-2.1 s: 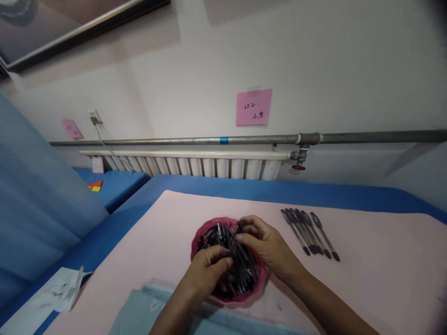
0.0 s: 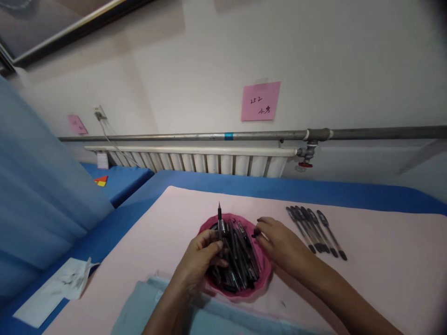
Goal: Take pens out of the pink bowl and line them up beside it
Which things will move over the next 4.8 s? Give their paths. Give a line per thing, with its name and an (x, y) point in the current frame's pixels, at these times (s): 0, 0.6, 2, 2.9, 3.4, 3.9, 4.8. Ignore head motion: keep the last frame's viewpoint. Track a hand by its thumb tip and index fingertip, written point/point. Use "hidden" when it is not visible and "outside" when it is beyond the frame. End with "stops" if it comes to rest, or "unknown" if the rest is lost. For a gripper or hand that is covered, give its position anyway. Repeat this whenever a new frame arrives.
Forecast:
black pen: (221, 230) (224, 234) (212, 228) (212, 229) (212, 229) (214, 230) (232, 223)
left hand: (228, 241)/(227, 236) (234, 247)/(229, 241) (223, 232)/(219, 229) (223, 234)/(219, 231) (226, 235)/(221, 232) (226, 237)/(222, 232) (216, 250)/(219, 249)
right hand: (259, 235)/(253, 239) (243, 249)/(235, 248) (235, 248)/(234, 248) (235, 249)/(232, 254) (233, 252)/(232, 256) (233, 252)/(232, 254) (241, 238)/(235, 235)

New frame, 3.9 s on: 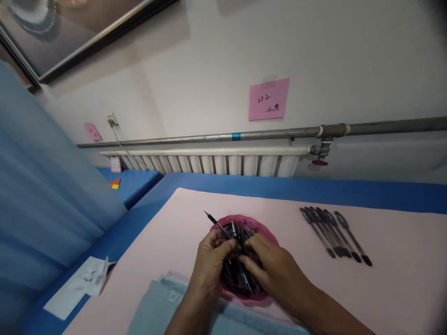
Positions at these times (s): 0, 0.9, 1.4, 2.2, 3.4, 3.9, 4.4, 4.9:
black pen: (225, 232) (243, 225) (241, 226) (231, 244) (226, 241) (225, 240) (230, 242) (230, 242)
left hand: (238, 239)/(234, 234) (227, 252)/(230, 251) (229, 262)/(232, 256) (210, 223)/(207, 221) (209, 222)/(205, 225) (208, 222)/(203, 225) (212, 224)/(209, 226) (216, 225)/(212, 228)
right hand: (245, 254)/(245, 256) (253, 240)/(247, 237) (253, 242)/(247, 242) (249, 255)/(242, 258) (242, 258)/(237, 255) (242, 253)/(235, 252) (243, 254)/(238, 252) (242, 255)/(236, 249)

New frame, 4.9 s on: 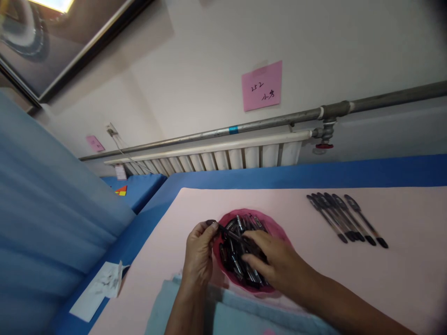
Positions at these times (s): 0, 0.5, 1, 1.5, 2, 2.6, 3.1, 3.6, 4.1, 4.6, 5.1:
black pen: (235, 237) (238, 238) (240, 237) (247, 223) (246, 224) (244, 230) (239, 237) (240, 236) (301, 210) (318, 211) (326, 221)
pen cap with black clip: hidden hidden hidden hidden hidden (211, 220) (206, 218) (216, 221) (286, 195) (310, 203) (309, 204)
left hand: (219, 222)/(216, 225) (221, 224)/(218, 226) (220, 223)/(220, 222) (225, 248)/(219, 241) (226, 251)/(223, 247) (213, 222)/(213, 227) (208, 217)/(207, 222) (220, 221)/(219, 226) (229, 227)/(228, 224) (231, 234)/(233, 234) (264, 260)/(258, 258)
right hand: (248, 250)/(242, 244) (249, 248)/(245, 249) (252, 243)/(247, 247) (258, 231)/(252, 233) (257, 233)/(251, 234) (254, 238)/(247, 239) (251, 245)/(244, 248) (253, 246)/(249, 250) (307, 222)/(304, 227) (322, 223)/(319, 227) (272, 244)/(273, 249)

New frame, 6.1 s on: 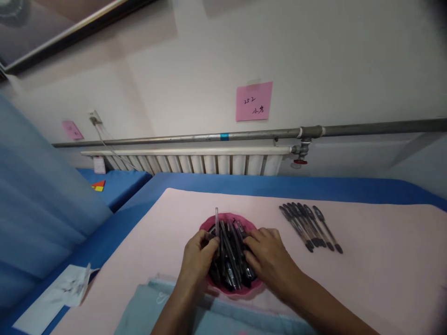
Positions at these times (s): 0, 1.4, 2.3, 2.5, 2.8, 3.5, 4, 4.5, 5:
black pen: (217, 230) (233, 240) (236, 242) (235, 241) (237, 241) (243, 237) (218, 232) (219, 230) (209, 231)
thin black pen refill: hidden (272, 208) (269, 211) (269, 210) (268, 211) (260, 215) (216, 214) (218, 213) (195, 221)
left hand: (218, 236)/(215, 245) (230, 251)/(236, 244) (231, 254)/(238, 246) (230, 254)/(238, 245) (228, 254)/(238, 247) (236, 257)/(240, 249) (221, 237)/(222, 228) (223, 237)/(223, 229) (217, 232)/(214, 228)
right hand: (248, 247)/(244, 252) (261, 213)/(260, 215) (256, 218)/(254, 221) (256, 219)/(255, 222) (257, 222)/(253, 222) (251, 231)/(247, 232) (262, 236)/(253, 238) (240, 246)/(239, 248) (240, 238)/(236, 237)

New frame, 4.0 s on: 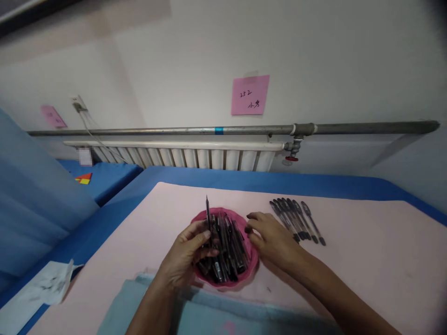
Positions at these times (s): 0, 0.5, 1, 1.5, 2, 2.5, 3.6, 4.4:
black pen: (209, 226) (210, 224) (200, 225) (202, 226) (204, 227) (204, 228) (222, 215) (218, 228)
thin black pen refill: (207, 208) (209, 207) (186, 216) (186, 219) (187, 221) (188, 220) (211, 202) (201, 221)
left hand: (212, 231)/(213, 222) (213, 231)/(214, 223) (208, 226)/(205, 223) (210, 226)/(207, 222) (213, 228)/(209, 222) (214, 228)/(209, 222) (203, 245)/(206, 244) (182, 217)/(180, 214)
right hand: (252, 230)/(243, 232) (230, 240)/(229, 242) (230, 232)/(227, 231) (228, 237)/(226, 235) (229, 238)/(227, 238) (228, 240)/(224, 240) (233, 230)/(229, 234) (235, 235)/(227, 235)

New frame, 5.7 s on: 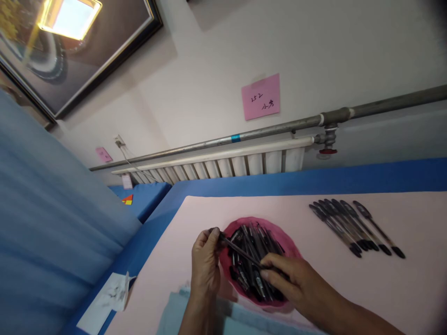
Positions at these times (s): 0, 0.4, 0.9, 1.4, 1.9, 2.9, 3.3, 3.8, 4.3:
black pen: (244, 255) (247, 254) (246, 252) (247, 253) (257, 234) (261, 231) stops
left hand: (220, 227)/(220, 232) (228, 229)/(227, 238) (228, 230)/(226, 237) (226, 231)/(223, 235) (223, 233)/(225, 230) (232, 257)/(232, 243) (230, 258)/(233, 252) (230, 253)/(236, 256) (228, 256)/(233, 254)
right hand: (263, 269)/(264, 280) (262, 270)/(264, 281) (260, 267)/(259, 270) (263, 265)/(268, 274) (269, 247)/(264, 249) (274, 243)/(268, 244) stops

